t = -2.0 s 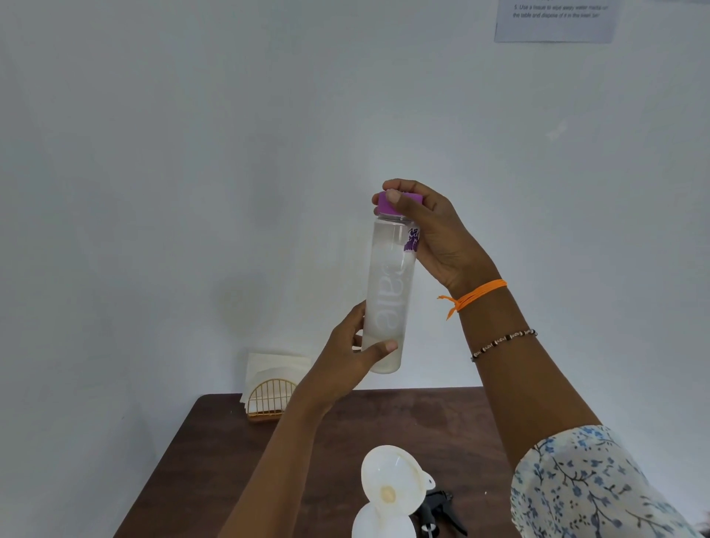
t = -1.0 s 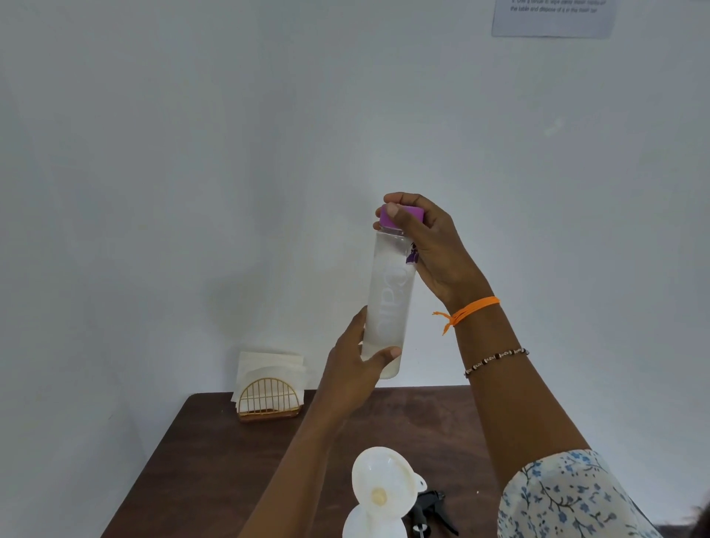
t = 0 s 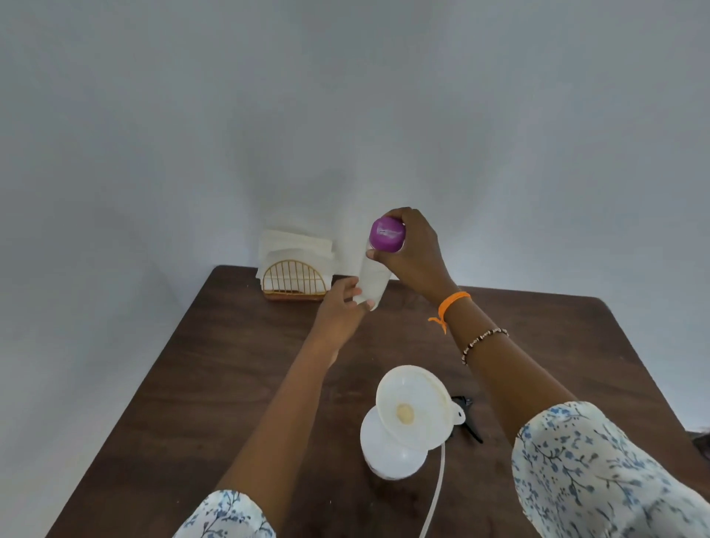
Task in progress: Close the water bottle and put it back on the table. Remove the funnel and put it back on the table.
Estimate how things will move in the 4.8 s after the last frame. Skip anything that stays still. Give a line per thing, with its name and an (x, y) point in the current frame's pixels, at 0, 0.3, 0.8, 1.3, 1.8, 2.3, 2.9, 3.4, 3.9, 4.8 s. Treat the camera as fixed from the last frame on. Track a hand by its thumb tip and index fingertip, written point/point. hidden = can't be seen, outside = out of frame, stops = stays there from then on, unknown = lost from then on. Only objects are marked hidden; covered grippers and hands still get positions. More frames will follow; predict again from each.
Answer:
white plastic funnel: (415, 407) (415, 407) (415, 407) (415, 407) (415, 407) (415, 404) (450, 402) (450, 406) (452, 403) (409, 300)
white spray bottle: (388, 450) (388, 450) (388, 450) (388, 450) (388, 450) (402, 463) (402, 456) (402, 453) (403, 452) (397, 439)
left hand: (374, 300)/(358, 278) (366, 295)/(351, 277) (364, 288)/(353, 273) (368, 284)/(359, 270) (367, 362)/(379, 347) (409, 437)/(400, 398) (409, 428)/(407, 405) (408, 426)/(404, 402) (411, 427)/(406, 405) (385, 321)/(386, 313)
right hand: (366, 254)/(386, 221) (363, 258)/(381, 229) (355, 245)/(372, 219) (373, 242)/(384, 218) (430, 333)/(420, 321) (432, 399)/(428, 390) (470, 409)/(459, 395) (464, 412)/(454, 398) (466, 415)/(455, 399) (431, 305)/(425, 295)

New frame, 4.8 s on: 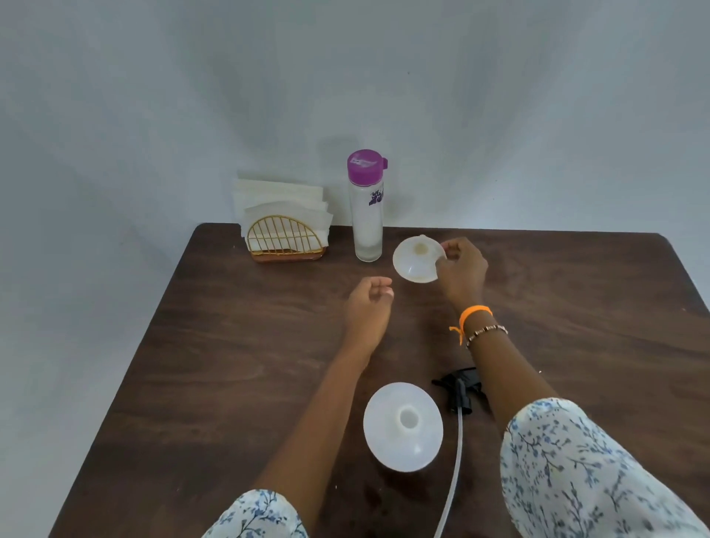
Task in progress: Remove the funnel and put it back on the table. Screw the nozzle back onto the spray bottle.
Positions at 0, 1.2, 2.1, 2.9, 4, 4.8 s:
white spray bottle: (403, 427) (403, 427) (409, 442) stops
black spray nozzle with tube: (461, 387) (455, 386) (500, 330) (588, 293) (420, 354) (411, 367)
left hand: (388, 288)/(390, 277) (386, 371)/(405, 365) (413, 429)/(412, 409) (414, 430)/(413, 412) (414, 438)/(412, 406) (413, 442)/(412, 412)
right hand: (445, 262)/(438, 250) (457, 386)/(466, 383) (480, 361)/(489, 353) (524, 365)/(527, 324) (415, 406)/(407, 388) (415, 413)/(404, 397)

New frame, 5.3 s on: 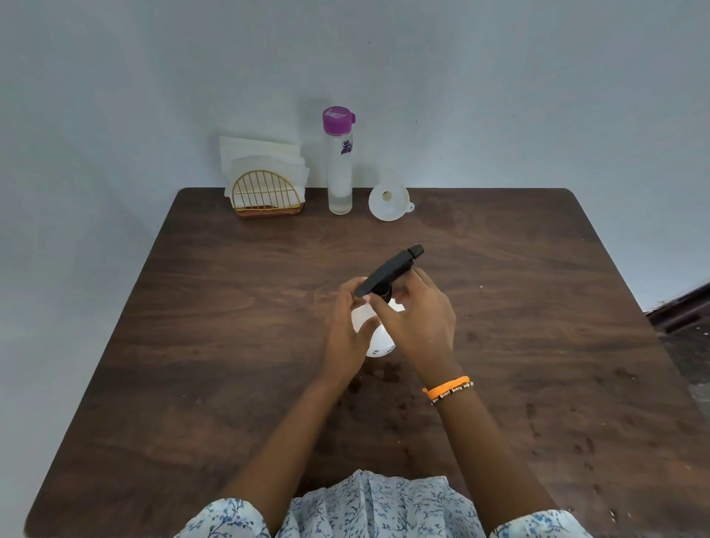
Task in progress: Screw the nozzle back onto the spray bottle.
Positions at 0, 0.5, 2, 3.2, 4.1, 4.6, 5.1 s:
left hand: (379, 314)/(372, 282) (381, 313)/(377, 290) (382, 317)/(376, 283) (379, 318)/(367, 287) (378, 320)/(367, 287) (382, 321)/(386, 289) (383, 318)/(383, 289)
right hand: (368, 292)/(387, 291) (376, 300)/(378, 286) (377, 304)/(377, 288) (368, 303)/(378, 282) (376, 301)/(384, 284) (376, 292)/(373, 279) (379, 293)/(385, 291)

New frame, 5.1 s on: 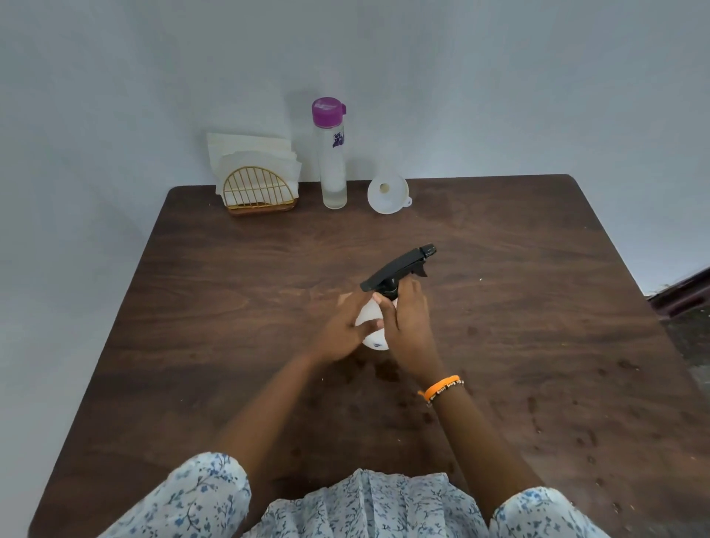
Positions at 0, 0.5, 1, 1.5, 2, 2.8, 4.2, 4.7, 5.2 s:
white spray bottle: (375, 326) (372, 317) (387, 340) (383, 340) (373, 397) (406, 393) (472, 388) (468, 411) (464, 400)
black spray nozzle with tube: (396, 272) (398, 270) (427, 270) (416, 269) (343, 303) (413, 299) (486, 291) (439, 308) (468, 302)
left hand: (381, 317)/(380, 286) (390, 309)/(388, 295) (403, 379)/(373, 295) (414, 373)/(361, 310) (301, 349)/(290, 333) (344, 358)/(344, 339) (399, 341)/(399, 321) (400, 342)/(400, 323) (405, 343)/(406, 324)
right hand: (375, 292)/(382, 289) (378, 283)/(387, 289) (401, 286)/(391, 284) (377, 276)/(409, 260) (324, 305)/(322, 317) (398, 291)/(386, 308) (460, 288)/(461, 301) (419, 307)/(418, 316) (448, 295)/(445, 314)

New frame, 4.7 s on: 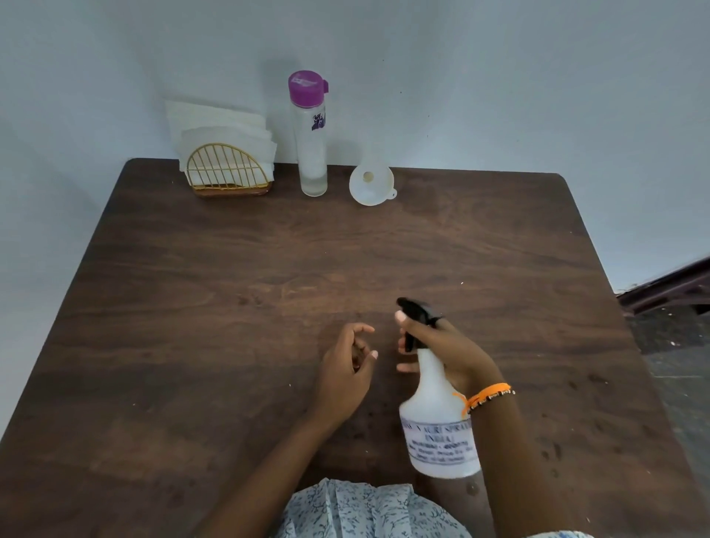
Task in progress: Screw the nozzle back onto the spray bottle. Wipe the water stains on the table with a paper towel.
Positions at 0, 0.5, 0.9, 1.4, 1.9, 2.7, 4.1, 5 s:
white spray bottle: (438, 425) (436, 413) (446, 396) (454, 263) (431, 183) stops
black spray nozzle with tube: (417, 318) (448, 315) (463, 302) (492, 189) (449, 123) (440, 118) stops
white paper towel: hidden hidden hidden hidden hidden hidden (236, 133) (249, 305)
left hand: (374, 351)/(374, 331) (379, 352)/(381, 333) (383, 347)/(385, 328) (399, 305)/(401, 288) (393, 252)/(397, 238) (393, 234)/(396, 222) (247, 214)/(249, 202) (259, 305)/(257, 298)
right hand: (396, 317)/(394, 323) (427, 304)/(422, 324) (440, 291)/(434, 310) (471, 187)/(470, 180) (433, 154)/(451, 131) (431, 164)/(455, 148) (259, 133)/(246, 113) (288, 298)/(260, 295)

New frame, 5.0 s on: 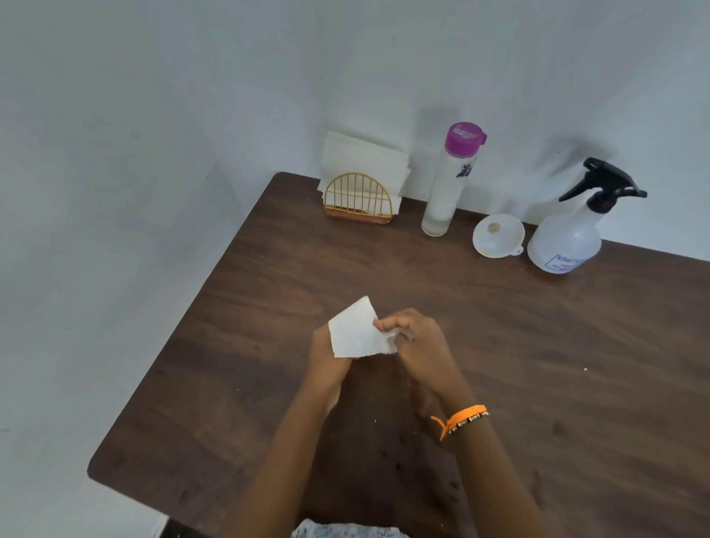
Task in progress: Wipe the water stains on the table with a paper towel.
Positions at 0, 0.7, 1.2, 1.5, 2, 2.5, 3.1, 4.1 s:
white paper towel: (358, 331) (373, 398) (376, 339) (353, 312) (361, 313) (335, 324) (316, 358) (386, 394)
left hand: (367, 333)/(367, 326) (371, 403)/(367, 387) (334, 375)/(338, 364) (328, 361)/(321, 370) (324, 359)/(321, 365) (321, 366)/(319, 367) (299, 369)/(307, 367) (327, 360)/(340, 357)
right hand: (396, 335)/(372, 325) (386, 396)/(378, 389) (379, 345)/(370, 335) (360, 316)/(350, 315) (356, 324)/(350, 314) (338, 331)/(331, 325) (319, 362)/(318, 358) (400, 393)/(384, 390)

